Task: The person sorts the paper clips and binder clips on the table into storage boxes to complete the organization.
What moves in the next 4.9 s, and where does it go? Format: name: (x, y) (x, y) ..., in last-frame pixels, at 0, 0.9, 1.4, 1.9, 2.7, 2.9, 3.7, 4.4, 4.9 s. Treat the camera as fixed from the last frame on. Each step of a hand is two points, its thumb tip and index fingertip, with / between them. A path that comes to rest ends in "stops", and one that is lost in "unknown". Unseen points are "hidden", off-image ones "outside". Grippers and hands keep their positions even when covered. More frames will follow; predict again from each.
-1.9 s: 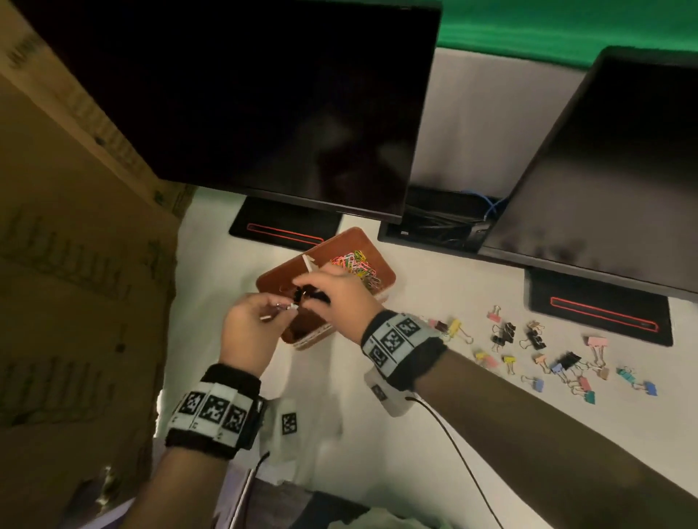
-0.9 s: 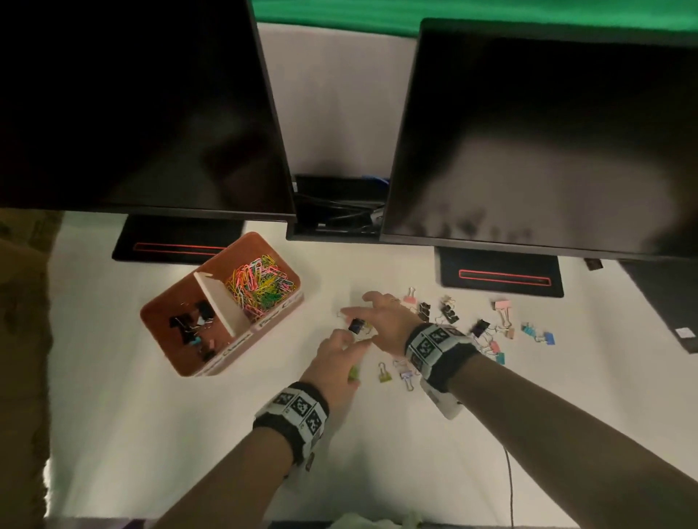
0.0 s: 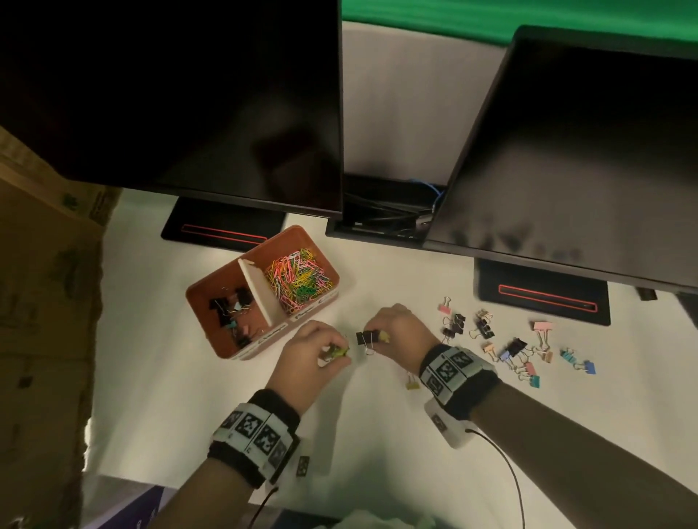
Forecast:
yellow binder clip: (336, 352) (230, 315) (230, 315) (230, 315) (230, 315) (230, 315) (230, 315) hidden hidden
yellow binder clip: (412, 383) (412, 383) (412, 383) (412, 383) (412, 383) (412, 383) (412, 383) (412, 383) (416, 367)
left hand: (348, 361)/(347, 349) (324, 334)/(329, 324) (381, 347)/(395, 331) (372, 359)/(377, 354) (418, 379)/(417, 355) (409, 377)/(407, 362) (343, 332)/(333, 317) (363, 331)/(368, 322) (408, 369)/(414, 363)
right hand: (367, 341)/(362, 334) (382, 337)/(379, 321) (439, 398)/(430, 343) (426, 366)/(424, 353) (443, 367)/(440, 363) (438, 369)/(436, 363) (383, 336)/(382, 331) (395, 324)/(395, 299) (451, 338)/(462, 306)

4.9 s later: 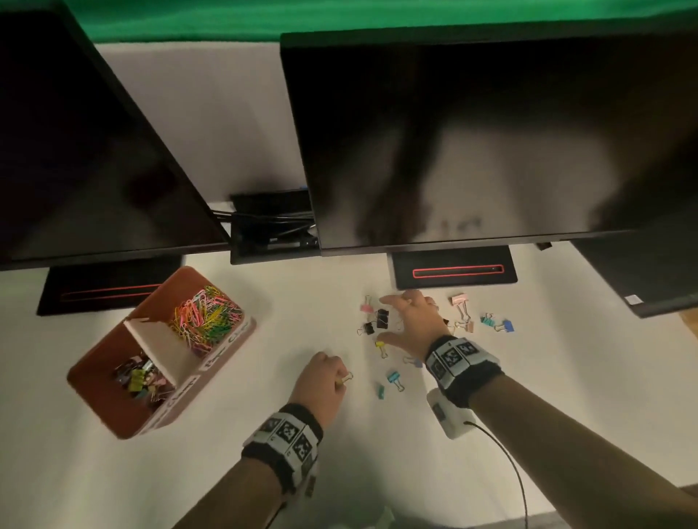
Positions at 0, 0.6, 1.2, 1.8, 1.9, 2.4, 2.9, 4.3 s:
small pink binder clip: (366, 307) (369, 316) (372, 326) (366, 329) (365, 329) (368, 329) (365, 333) hidden
black binder clip: (382, 319) (387, 326) (389, 323) (393, 326) (393, 326) (391, 326) (388, 329) (158, 339)
small black binder clip: (368, 327) (373, 339) (371, 332) (366, 334) (372, 332) (378, 334) (376, 338) (117, 370)
left hand: (342, 381)/(347, 373) (377, 347)/(378, 297) (375, 338)/(376, 314) (365, 335)/(364, 325) (364, 332)/(363, 328) (376, 336)/(379, 308) (375, 344)/(371, 329) (123, 375)/(116, 371)
right hand: (376, 338)/(381, 301) (381, 338)/(376, 324) (378, 330)/(378, 318) (385, 334)/(381, 311) (384, 334)/(383, 315) (382, 335)/(378, 317) (380, 341)/(375, 327) (140, 358)/(133, 335)

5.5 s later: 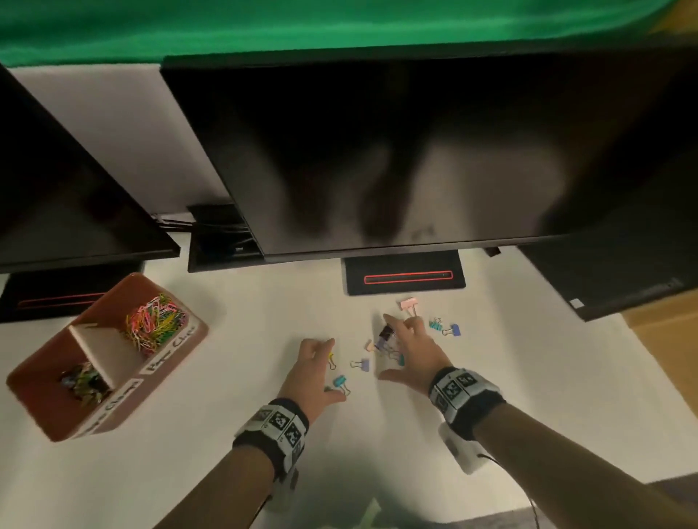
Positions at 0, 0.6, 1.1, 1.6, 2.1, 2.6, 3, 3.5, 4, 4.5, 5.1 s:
black binder clip: (386, 333) (364, 348) (362, 343) (360, 346) (358, 348) (356, 350) hidden hidden hidden hidden hidden
yellow binder clip: (330, 359) (329, 365) (316, 362) (306, 365) (306, 365) (306, 365) (306, 366) (291, 365) hidden hidden hidden
turquoise binder clip: (340, 382) (331, 374) (323, 367) (311, 374) (311, 374) (311, 374) (313, 373) (300, 368) hidden hidden hidden
small teal binder clip: (312, 382) (312, 382) (312, 382) (312, 382) (292, 379) (273, 376) hidden hidden hidden hidden hidden
light blue binder clip: (362, 364) (347, 358) (340, 433) stops
left hand: (346, 394)/(334, 338) (344, 375)/(341, 365) (327, 371)/(327, 357) (306, 366)/(299, 351) (305, 364)/(294, 345) (292, 383)/(282, 371) (317, 383)/(318, 356) (305, 378)/(303, 366) (60, 361)/(62, 361) (172, 353)/(185, 346) (340, 448)/(345, 435)
right hand: (376, 377)/(386, 316) (351, 359)/(354, 348) (357, 347)/(352, 344) (356, 354)/(347, 346) (356, 387)/(351, 367) (353, 382)/(351, 375) (350, 383)/(344, 372) (339, 372)/(331, 368) (87, 386)/(80, 391) (251, 369)/(240, 360) (385, 387)/(373, 367)

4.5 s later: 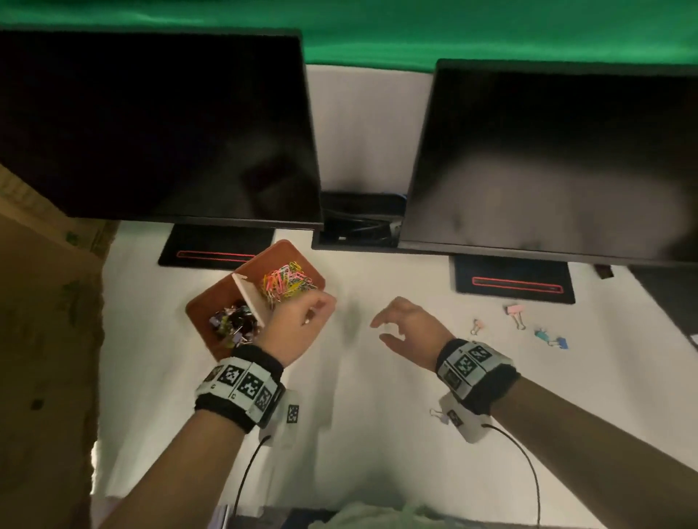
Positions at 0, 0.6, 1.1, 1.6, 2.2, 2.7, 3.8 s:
large pink binder clip: (514, 312) (514, 312) (514, 312) (514, 312) (514, 312) (513, 309) (291, 296)
dark blue binder clip: (562, 342) (562, 342) (562, 342) (563, 339) (545, 328) (530, 321) (299, 301)
teal binder clip: (542, 335) (542, 335) (542, 335) (544, 335) (534, 325) (526, 317) (289, 304)
light blue binder clip: (442, 416) (438, 417) (453, 378) (466, 344) (458, 337) hidden (251, 308)
left hand: (333, 306)/(338, 303) (447, 428)/(450, 418) (476, 363)/(486, 352) (479, 346)/(475, 330) (468, 343)/(467, 337) (478, 331)/(482, 305) (268, 317)/(253, 302)
right hand: (382, 336)/(372, 327) (492, 382)/(479, 362) (572, 353)/(562, 321) (558, 341)/(554, 335) (540, 333)/(538, 327) (524, 325)/(512, 301) (283, 316)/(280, 302)

